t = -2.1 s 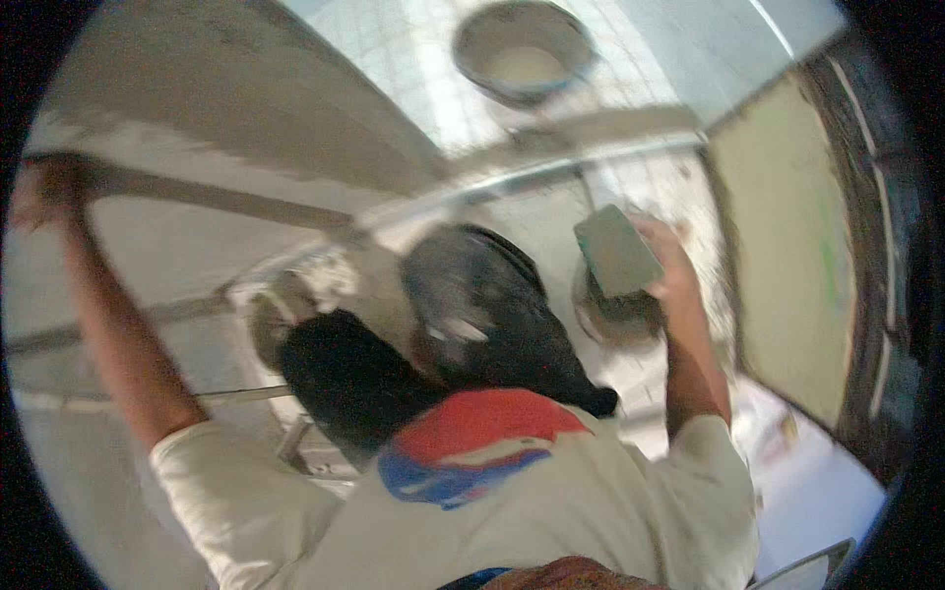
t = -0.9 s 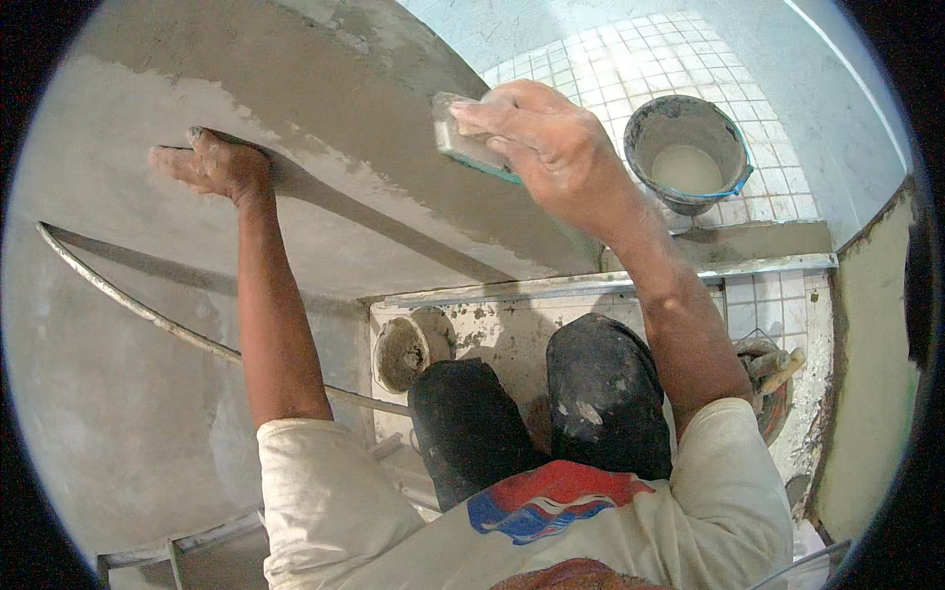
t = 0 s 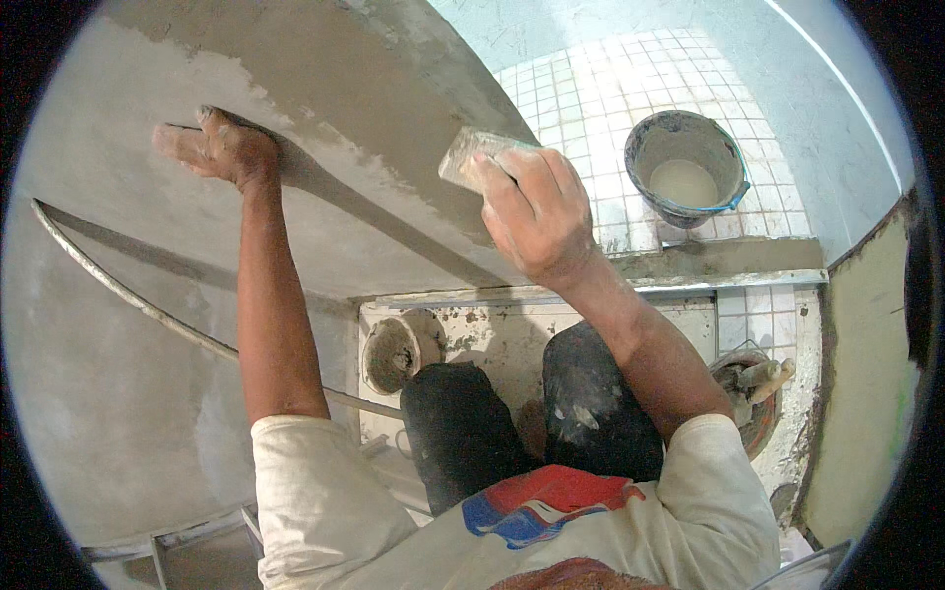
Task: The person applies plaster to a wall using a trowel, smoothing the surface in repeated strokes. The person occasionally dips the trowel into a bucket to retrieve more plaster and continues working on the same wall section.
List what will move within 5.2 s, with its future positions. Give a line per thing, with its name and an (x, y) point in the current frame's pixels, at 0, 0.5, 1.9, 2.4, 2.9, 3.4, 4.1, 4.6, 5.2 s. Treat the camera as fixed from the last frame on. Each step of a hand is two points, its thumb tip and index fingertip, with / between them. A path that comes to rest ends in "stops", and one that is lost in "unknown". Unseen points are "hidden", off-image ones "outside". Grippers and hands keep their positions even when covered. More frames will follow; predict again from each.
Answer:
small green-padded plastering float with wooden handle: (483, 161) (458, 162) (689, 341) (694, 340) (722, 438) (704, 428) (573, 206) (534, 142) (529, 136)
left hand: (217, 103)/(172, 120) (226, 94)/(178, 114) (474, 157)/(477, 117) (451, 159)/(439, 161) (408, 289)/(400, 280) (432, 302)/(426, 298) (443, 310)/(433, 297) stops
right hand: (504, 201)/(494, 176) (473, 191)/(460, 168) (706, 330)/(695, 311) (706, 336)/(702, 310) (733, 419)/(730, 416) (706, 416)/(711, 412) (598, 217)/(581, 177) (560, 146)/(528, 118) (546, 134)/(511, 103)

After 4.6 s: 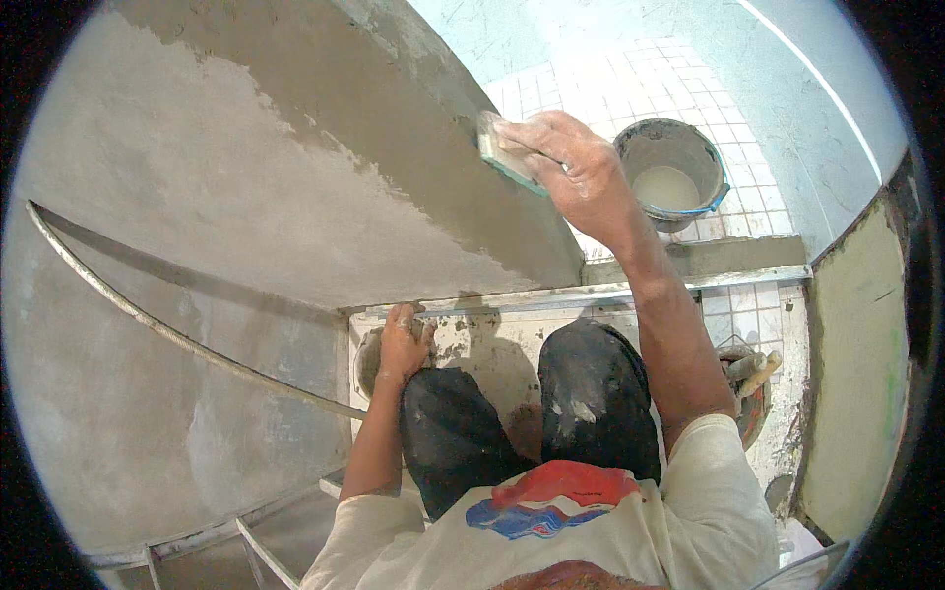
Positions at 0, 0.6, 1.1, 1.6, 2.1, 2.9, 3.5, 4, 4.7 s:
small green-padded plastering float with wooden handle: (509, 152) (504, 146) (504, 141) (530, 175) (536, 171) (585, 171) (447, 177) (428, 103) (374, 123)
right hand: (534, 155)/(503, 129) (520, 144)/(487, 116) (524, 137)/(491, 104) (534, 158)/(529, 135) (535, 159)/(540, 157) (582, 176)/(584, 164) (465, 197)/(453, 165) (435, 148)/(427, 109) (401, 157)/(385, 128)

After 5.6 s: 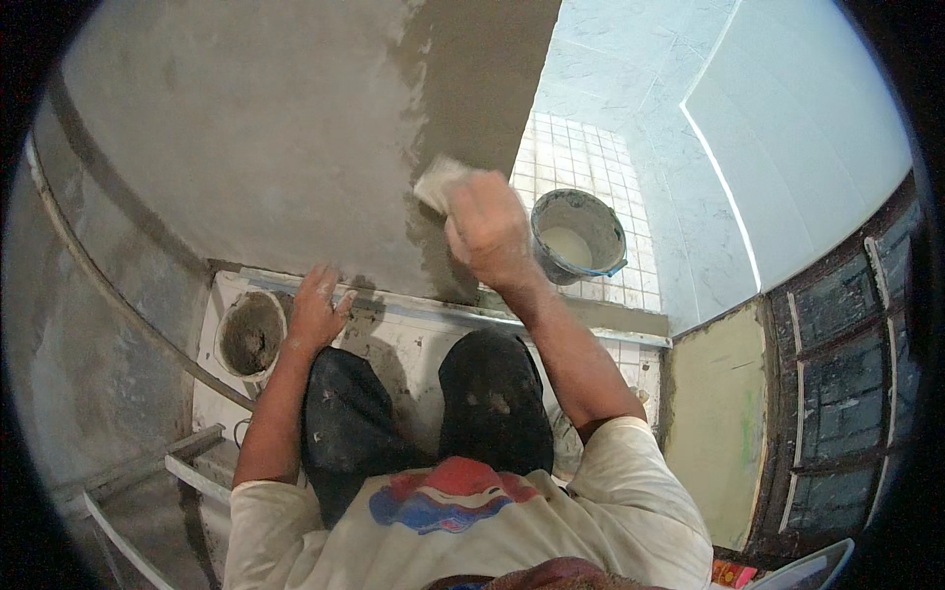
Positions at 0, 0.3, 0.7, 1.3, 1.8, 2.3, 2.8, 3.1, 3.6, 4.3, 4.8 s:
small green-padded plastering float with wooden handle: (446, 187) (453, 163) (450, 174) (492, 130) (480, 149) (518, 57) outside outside outside outside outside
left hand: (348, 294)/(334, 270) (353, 294)/(340, 270) (350, 298)/(338, 274) (345, 295)/(332, 272) (346, 295)/(332, 270) (345, 296)/(333, 275) (353, 294)/(339, 271) (353, 294)/(338, 271) (362, 293)/(348, 268) stops
right hand: (463, 207)/(460, 189) (464, 189)/(466, 162) (465, 198)/(467, 170) (501, 168)/(503, 140) (477, 172)/(489, 149) (488, 98)/(509, 67) (503, 20)/outside (479, 28)/outside outside outside outside

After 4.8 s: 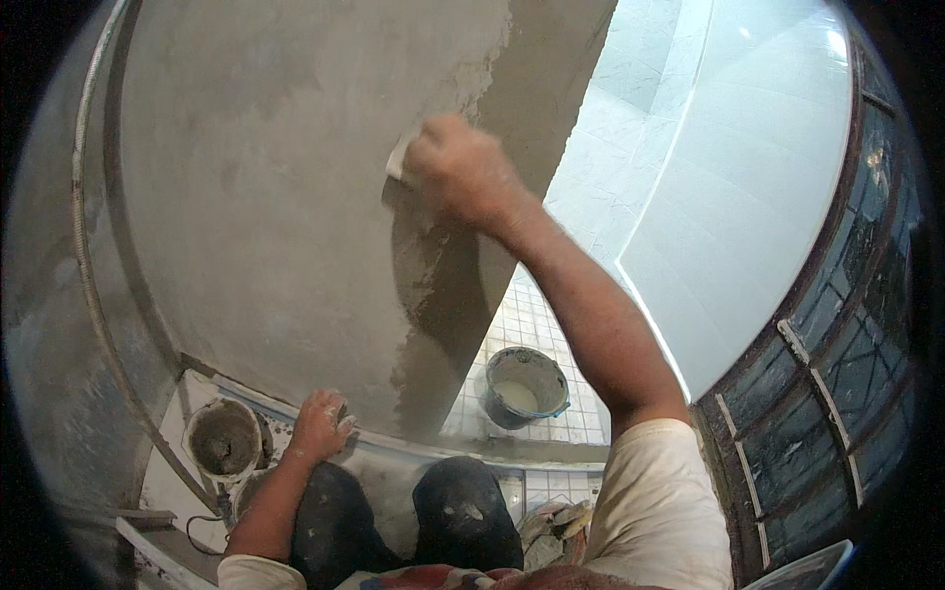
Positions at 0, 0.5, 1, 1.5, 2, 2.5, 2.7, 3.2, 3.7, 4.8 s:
small green-padded plastering float with wooden handle: (409, 158) (444, 122) (442, 168) (522, 116) (535, 116) (509, 142) (445, 205) (426, 253) (455, 253) (371, 335)
right hand: (441, 147)/(440, 139) (476, 114)/(477, 100) (473, 158)/(469, 145) (539, 134)/(539, 116) (547, 139)/(549, 119) (517, 169)/(525, 162) (477, 215)/(475, 200) (459, 254)/(453, 239) (484, 262)/(481, 244) (385, 336)/(381, 321)

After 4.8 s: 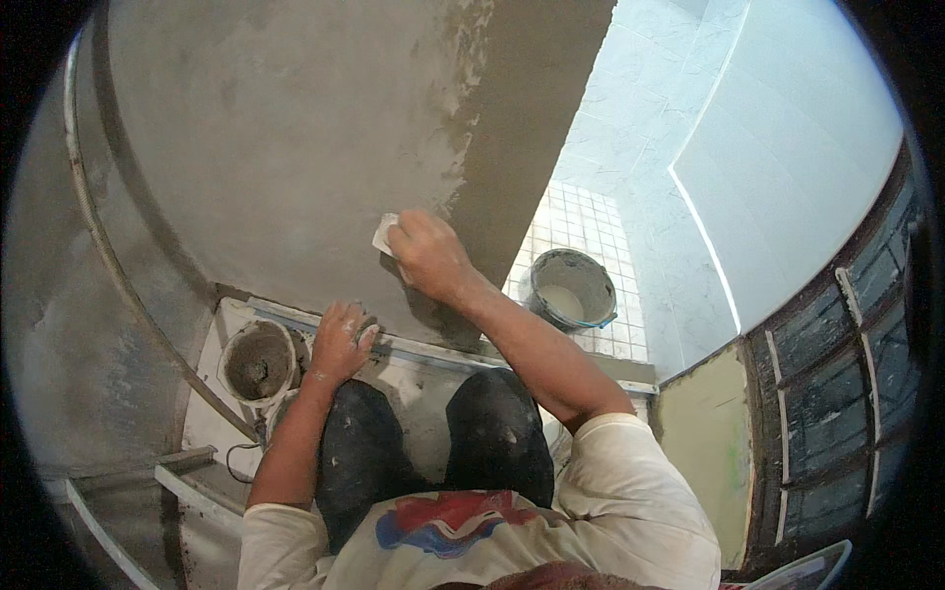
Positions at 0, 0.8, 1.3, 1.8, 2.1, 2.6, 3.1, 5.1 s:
small green-padded plastering float with wooden handle: (391, 236) (431, 179) (591, 194) (553, 137) (561, 97) (581, 22) outside (571, 296)
left hand: (369, 332)/(358, 310) (369, 327)/(359, 312) (356, 119)/(349, 64) (393, 4)/outside (394, 3)/outside (397, 4)/outside (399, 8)/outside (298, 2)/outside
right hand: (407, 236)/(401, 220) (449, 203)/(445, 185) (606, 194)/(591, 189) (560, 128)/(558, 141) (574, 89)/(573, 101) (595, 15)/(591, 34) outside (590, 305)/(577, 297)

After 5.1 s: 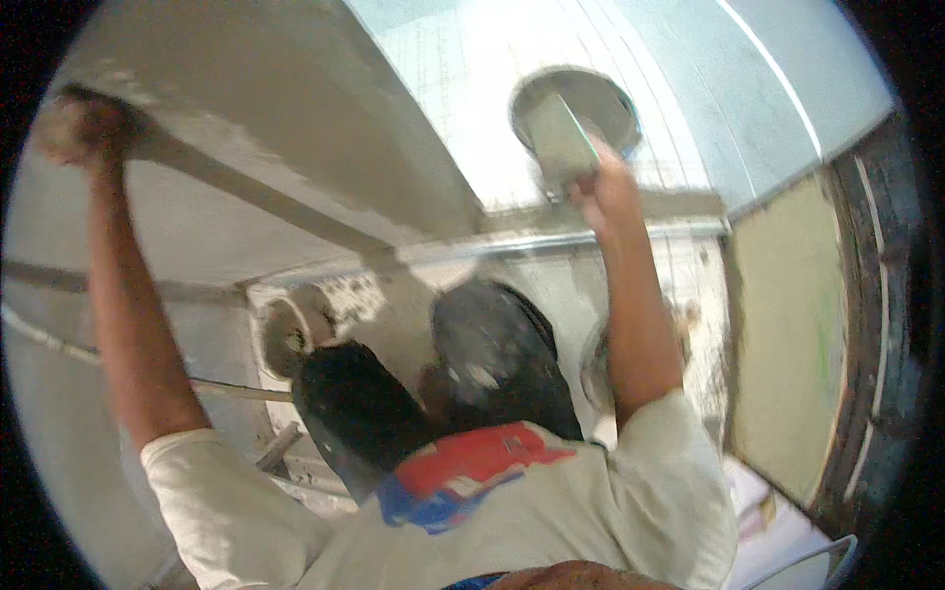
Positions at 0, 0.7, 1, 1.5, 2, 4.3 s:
small green-padded plastering float with wooden handle: (561, 140) hidden (142, 5) (184, 19) (198, 76) (624, 265)

